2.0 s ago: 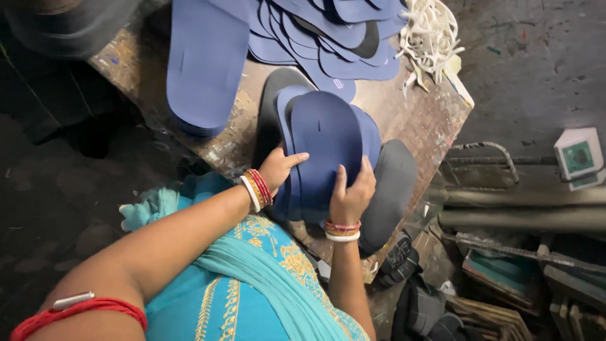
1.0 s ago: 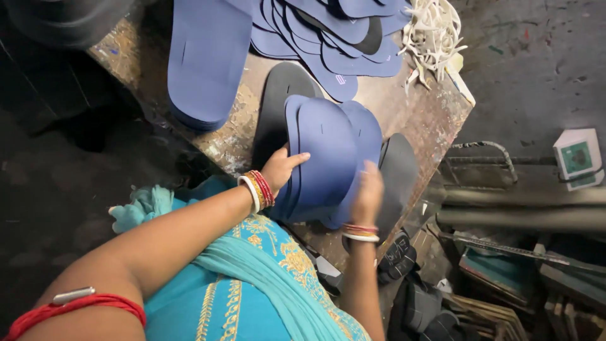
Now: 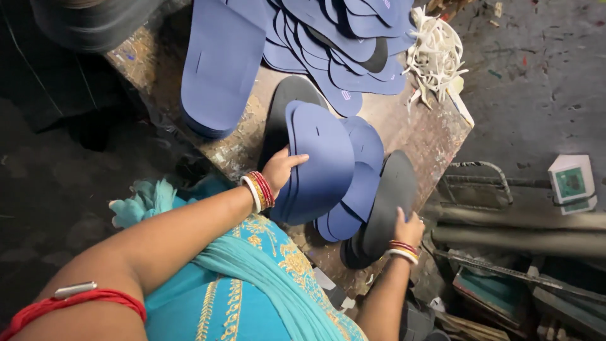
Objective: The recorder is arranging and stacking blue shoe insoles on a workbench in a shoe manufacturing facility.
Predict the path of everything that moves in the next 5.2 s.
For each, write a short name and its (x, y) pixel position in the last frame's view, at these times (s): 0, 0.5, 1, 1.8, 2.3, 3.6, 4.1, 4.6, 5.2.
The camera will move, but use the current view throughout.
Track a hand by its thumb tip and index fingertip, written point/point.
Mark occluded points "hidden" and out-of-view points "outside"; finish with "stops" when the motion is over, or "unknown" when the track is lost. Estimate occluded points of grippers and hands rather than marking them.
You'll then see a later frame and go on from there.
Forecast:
bunch of blue and black insoles: (315, 163) (302, 155) (303, 162) (309, 159) (313, 170) (325, 178) (311, 175) (306, 159) (322, 162)
left hand: (303, 155)/(311, 147) (290, 149)/(297, 140) (289, 153)/(299, 145) (298, 159)/(305, 153) (297, 160)/(301, 150) (311, 174)/(316, 165) (296, 155)/(299, 151) (296, 161)/(300, 152) (310, 156)/(316, 161)
right hand: (402, 208)/(416, 212) (352, 214)/(361, 191) (453, 193)/(457, 185) (338, 172)/(347, 160) (342, 181)/(356, 166) (362, 172)/(377, 159) (343, 198)/(361, 182) (344, 190)/(348, 182) (396, 205)/(406, 199)

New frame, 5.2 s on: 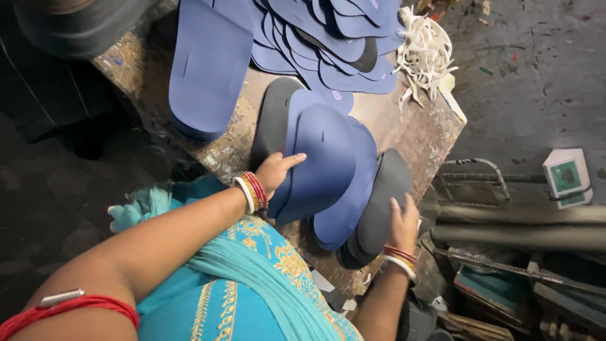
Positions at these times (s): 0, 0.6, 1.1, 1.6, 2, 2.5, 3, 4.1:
bunch of blue and black insoles: (314, 159) (310, 161) (311, 154) (329, 163) hidden hidden hidden hidden
small stack of black and blue insoles: (272, 123) (272, 123) (272, 123) (272, 123) (272, 123) (289, 142) (302, 147) (325, 159)
left hand: (302, 154)/(309, 158) (297, 149)/(302, 151) (295, 149)/(298, 140) (323, 157)/(325, 161) (308, 160)/(302, 147) (276, 140)/(263, 130) (278, 159)/(274, 162) (315, 154)/(325, 164)
right hand: (391, 201)/(401, 195) (336, 184)/(352, 169) (359, 183)/(369, 174) (422, 208)/(435, 208) (379, 188)/(392, 171) (303, 159)/(319, 152) (316, 156)/(339, 125) (389, 187)/(405, 182)

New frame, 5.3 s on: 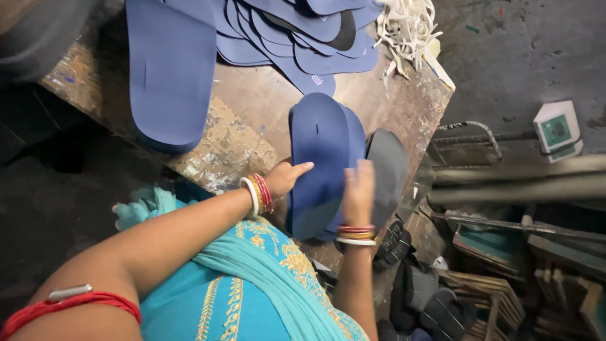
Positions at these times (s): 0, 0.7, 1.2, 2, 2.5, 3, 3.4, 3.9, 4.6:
stack of blue insoles: (350, 156) (350, 156) (350, 156) (350, 170) (351, 180) (280, 151) (284, 173) (314, 162) (312, 194)
small stack of black and blue insoles: (316, 166) (308, 163) (338, 178) hidden hidden hidden hidden hidden hidden
left hand: (309, 165)/(315, 170) (297, 153)/(301, 160) (329, 166)/(330, 167) (337, 168)/(317, 157) (327, 194)/(328, 176) (267, 162)/(256, 104) (240, 165)/(258, 128) (270, 148)/(283, 107) (253, 163)/(273, 147)
right hand: (352, 173)/(367, 162) (349, 178)/(359, 170) (363, 187)/(373, 171) (352, 198)/(363, 182) (363, 185)/(360, 169) (305, 172)/(313, 143) (326, 193)/(331, 160) (338, 186)/(352, 168) (342, 200)/(350, 184)

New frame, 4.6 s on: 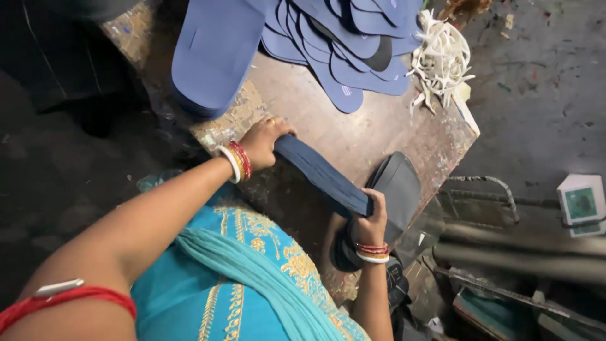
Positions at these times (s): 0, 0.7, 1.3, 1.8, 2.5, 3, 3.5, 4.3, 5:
stack of blue insoles: (324, 175) (284, 152) (281, 144) (287, 151) (352, 154) (346, 148) (318, 157) (312, 149) (232, 48)
left hand: (271, 146)/(294, 135) (274, 133)/(264, 110) (276, 165)/(261, 164) (272, 161)/(261, 158) (297, 179)/(295, 183) (303, 145)/(295, 105) (278, 145)/(295, 97) (279, 118)/(300, 106) outside
right hand: (350, 206)/(361, 191) (306, 211)/(305, 208) (324, 171)/(333, 167) (329, 168)/(335, 167) (362, 165)/(361, 165) (354, 168)/(373, 160) (346, 208)/(380, 186) (336, 210)/(347, 194) (239, 100)/(240, 99)

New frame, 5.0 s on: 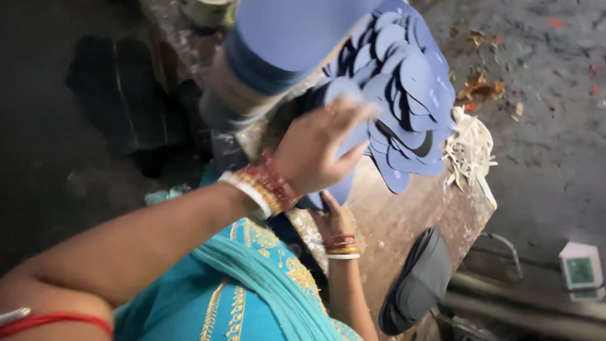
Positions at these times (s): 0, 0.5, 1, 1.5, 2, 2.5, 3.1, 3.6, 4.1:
stack of blue insoles: (336, 166) (331, 142) stops
stack of black insoles: (418, 280) (418, 280) (414, 276) (391, 252) (391, 250) (402, 251) (408, 246) (379, 254) (394, 243)
left hand: (363, 143)/(365, 112) (322, 219)/(328, 213) (362, 268)/(362, 259) (380, 253)/(371, 228) (383, 250)/(368, 224) (414, 229)/(387, 225) (396, 240)/(411, 233) (354, 238)/(371, 230) (361, 217)/(389, 195)
right hand: (326, 196)/(323, 191) (341, 196)/(334, 195) (430, 290)/(436, 299) (409, 261)/(402, 263) (410, 258)/(401, 262) (421, 261)/(413, 246) (412, 264)/(453, 252) (404, 280)/(415, 266) (393, 271)/(424, 255)

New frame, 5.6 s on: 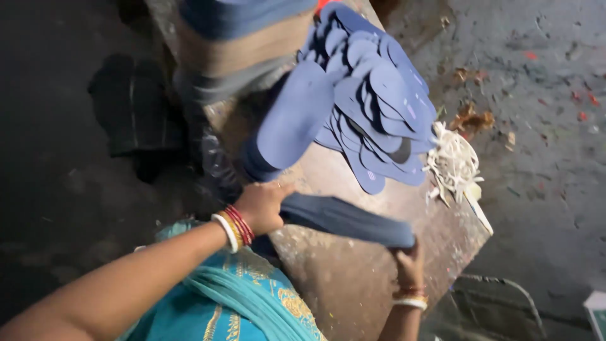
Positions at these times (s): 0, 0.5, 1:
stack of black insoles: (343, 220) outside outside
left hand: (282, 209)/(295, 189) outside outside
right hand: (397, 249)/(407, 229) outside outside

